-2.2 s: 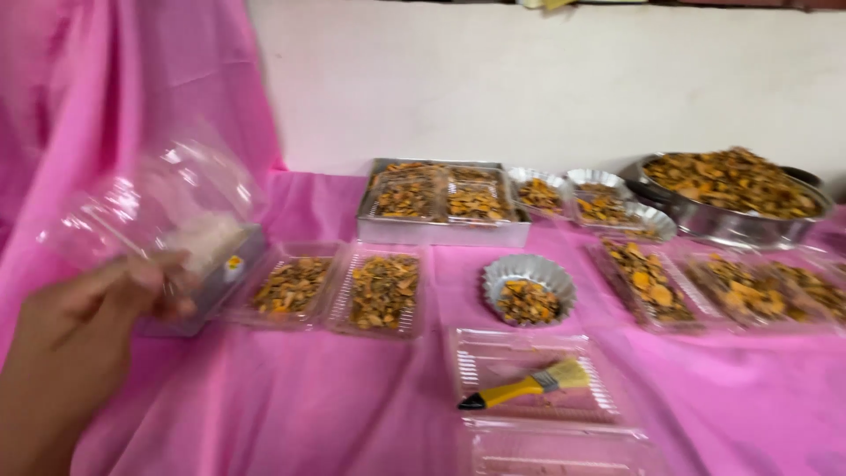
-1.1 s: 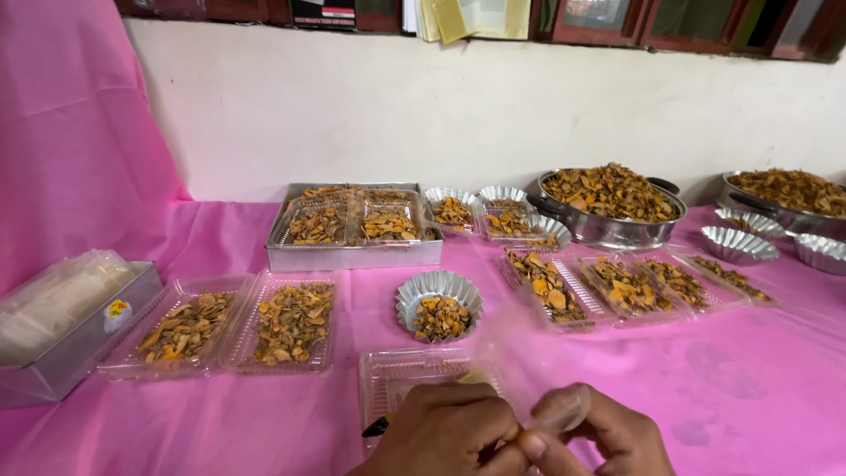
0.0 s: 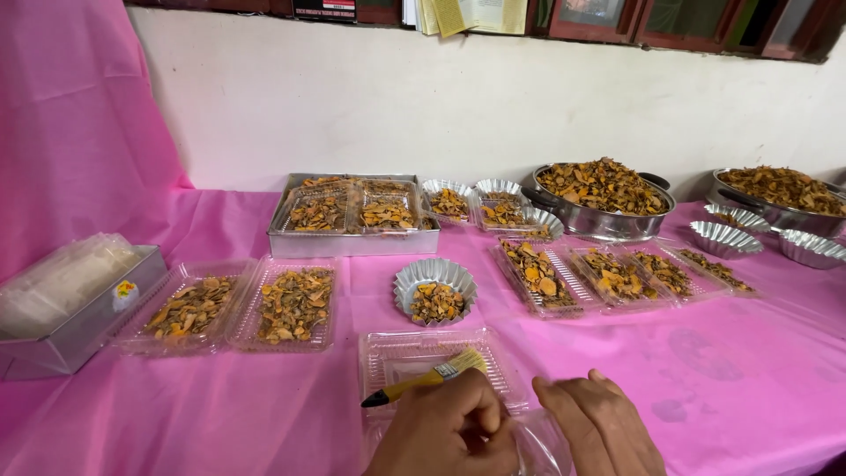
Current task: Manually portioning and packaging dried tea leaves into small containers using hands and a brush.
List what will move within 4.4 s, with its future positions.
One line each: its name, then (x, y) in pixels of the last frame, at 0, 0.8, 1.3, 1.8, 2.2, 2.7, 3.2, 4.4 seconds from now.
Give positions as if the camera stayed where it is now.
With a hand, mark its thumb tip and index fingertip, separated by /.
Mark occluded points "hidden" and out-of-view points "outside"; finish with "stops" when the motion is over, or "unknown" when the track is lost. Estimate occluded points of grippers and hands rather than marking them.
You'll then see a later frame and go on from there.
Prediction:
small clear plastic bag: (535, 443) (528, 442) (528, 456) (518, 455) (508, 460) (508, 461) (549, 461) (558, 320)
left hand: (512, 432)/(482, 436) (503, 470)/(485, 472) outside/(511, 468) (478, 473)/(500, 470) (450, 453)/(442, 470) outside/(507, 456) (502, 462)/(518, 463) (416, 370)/(420, 363)
right hand: (529, 472)/(539, 377) outside/(623, 425) unknown

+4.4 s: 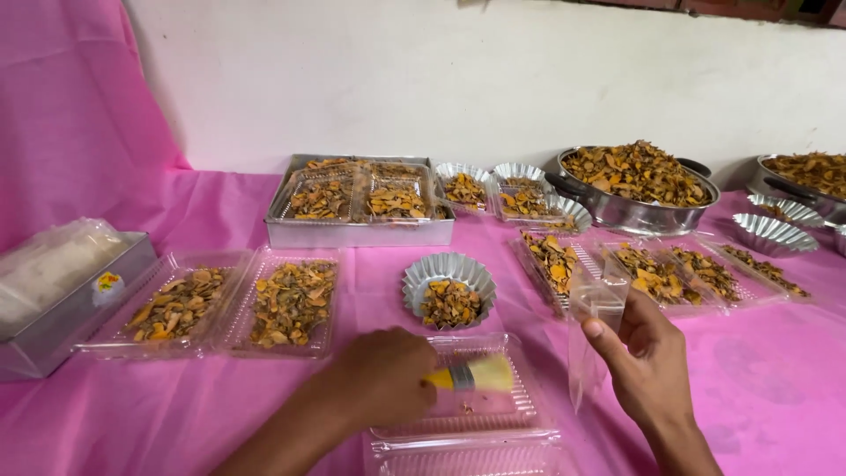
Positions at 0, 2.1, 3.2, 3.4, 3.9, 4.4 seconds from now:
small clear plastic bag: (595, 331) hidden (509, 321) (513, 336) stops
yellow-handled brush: (443, 378) (364, 330) stops
fluted metal tin: (448, 292) (461, 382) (470, 389) stops
left hand: (426, 383)/(431, 375) (398, 404)/(426, 392) (454, 314)/(475, 327) (475, 327)/(490, 314) (477, 324)/(483, 319) (478, 307)/(489, 296)

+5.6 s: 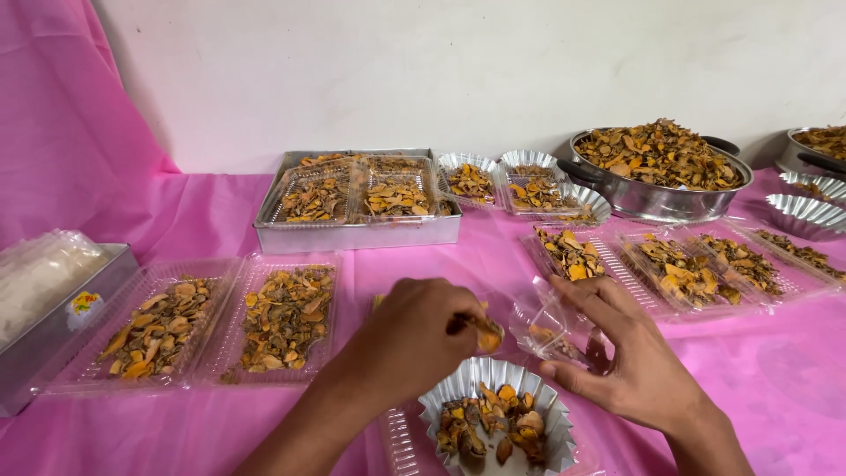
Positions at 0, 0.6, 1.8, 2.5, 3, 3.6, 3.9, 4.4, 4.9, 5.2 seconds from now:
small clear plastic bag: (558, 331) (543, 354) (540, 363) (578, 333) (570, 331) (558, 346) (539, 367) (538, 363) (553, 355) (533, 302)
left hand: (477, 333)/(483, 344) (492, 347)/(502, 333) (506, 324)/(505, 309) (501, 461)/(526, 439) (467, 442)/(501, 449) (495, 360)/(497, 373) (491, 357)/(507, 339) (506, 336)/(519, 333) (530, 344)/(553, 305) (494, 290)/(515, 278)
right hand: (543, 366)/(547, 282) (530, 390)/(527, 304) (526, 392)/(523, 301) (588, 353)/(568, 272) (571, 358)/(557, 275) (546, 379)/(548, 286) (513, 404)/(514, 308) (513, 390)/(520, 311) (525, 360)/(527, 302) (602, 293)/(596, 289)

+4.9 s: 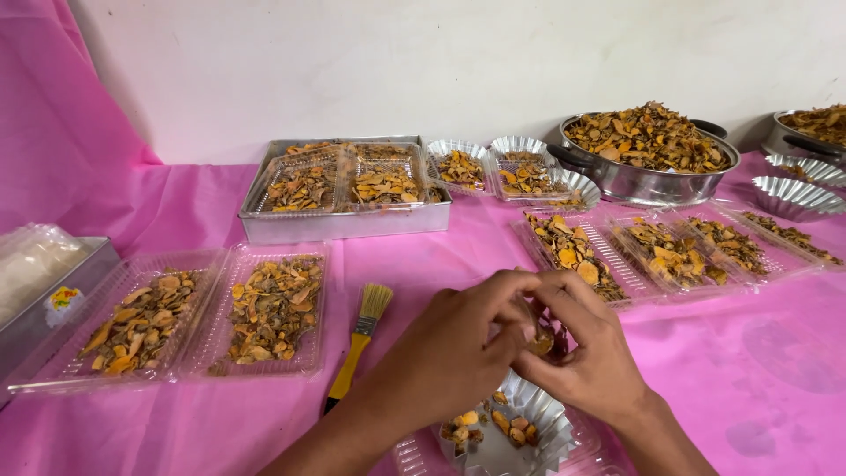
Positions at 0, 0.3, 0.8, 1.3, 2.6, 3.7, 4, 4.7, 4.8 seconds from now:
small clear plastic bag: (545, 337) (525, 285) (519, 275) (548, 327) (536, 335) (515, 340) stops
fluted metal tin: (502, 422) (502, 422) (502, 422) (502, 422) (464, 252) (455, 260) (448, 262) (447, 272) (451, 271)
left hand: (521, 326)/(544, 287) (484, 273)/(506, 261) (470, 266)/(490, 252) (530, 331)/(557, 299) (391, 229)/(386, 223) (396, 236)/(407, 227) (399, 234)/(405, 225) (384, 246)/(401, 241) (387, 244)/(401, 239)
right hand: (517, 343)/(518, 285) (593, 275)/(587, 271) (577, 299)/(572, 301) (527, 334)/(538, 262) (506, 360)/(533, 288) (487, 368)/(523, 285) stops

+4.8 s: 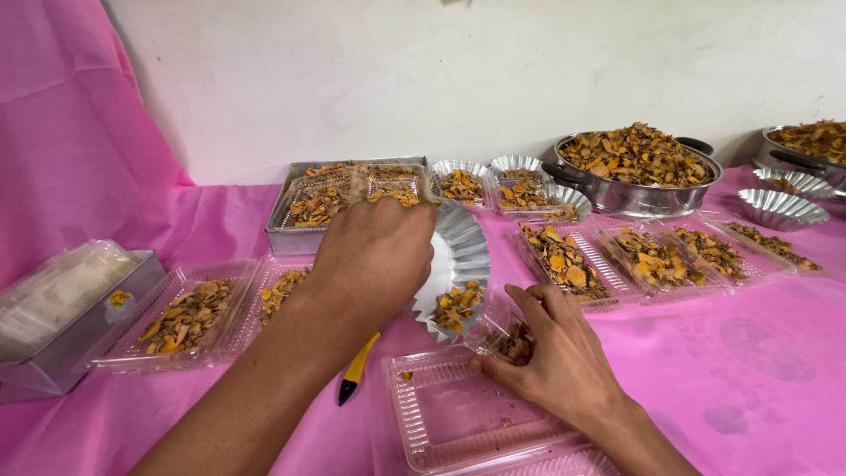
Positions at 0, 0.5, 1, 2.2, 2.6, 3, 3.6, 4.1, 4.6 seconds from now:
small clear plastic bag: (504, 336) (501, 332) (501, 332) (500, 330) (504, 332) (517, 325) (536, 291) (607, 326) (583, 344)
fluted metal tin: (446, 271) (442, 264) (444, 262) (453, 263) (462, 255) (457, 292) (463, 298) stops
left hand: (392, 250)/(405, 246) (391, 241)/(404, 236) (391, 242)/(407, 234) (396, 241)/(417, 239) (403, 231)/(420, 223) (430, 279)/(419, 282) (491, 253)/(496, 265) (516, 393)/(544, 391) (528, 339)/(513, 347)
right hand: (484, 363)/(508, 288) (481, 353)/(507, 292) (480, 359)/(510, 289) (476, 354)/(508, 291) (479, 352)/(512, 289) (494, 342)/(526, 284) (550, 295)/(553, 243) (599, 329)/(607, 265) (568, 371)/(579, 299)

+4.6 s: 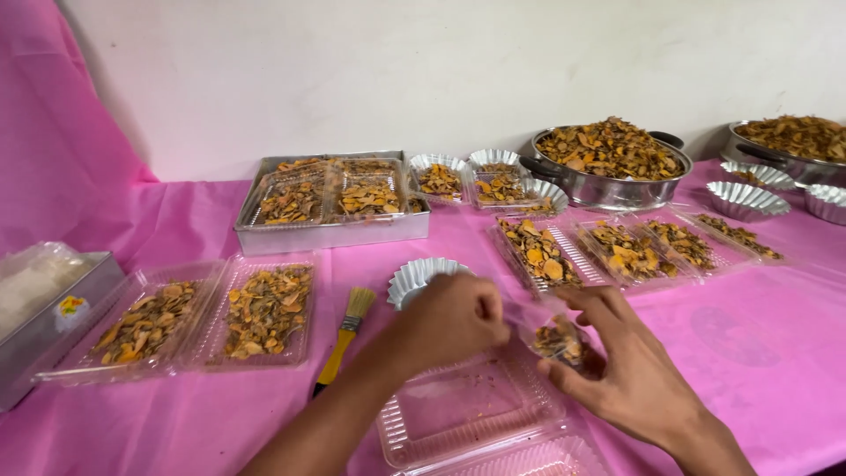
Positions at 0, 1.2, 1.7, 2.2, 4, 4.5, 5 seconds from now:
small clear plastic bag: (558, 337) (532, 359) (534, 357) (611, 351) (563, 327) (556, 326) outside
empty clear plastic clamshell container: (478, 436) (478, 436) (478, 436) (478, 436) hidden hidden outside
left hand: (503, 334)/(487, 342) (384, 369)/(390, 371) (480, 333)/(443, 346) (480, 349)/(495, 359) unknown
right hand: (543, 365)/(553, 292) (521, 386)/(532, 316) (527, 391)/(536, 306) (604, 364)/(626, 297) (547, 333)/(572, 283) (535, 334)/(562, 276) (833, 293)/outside

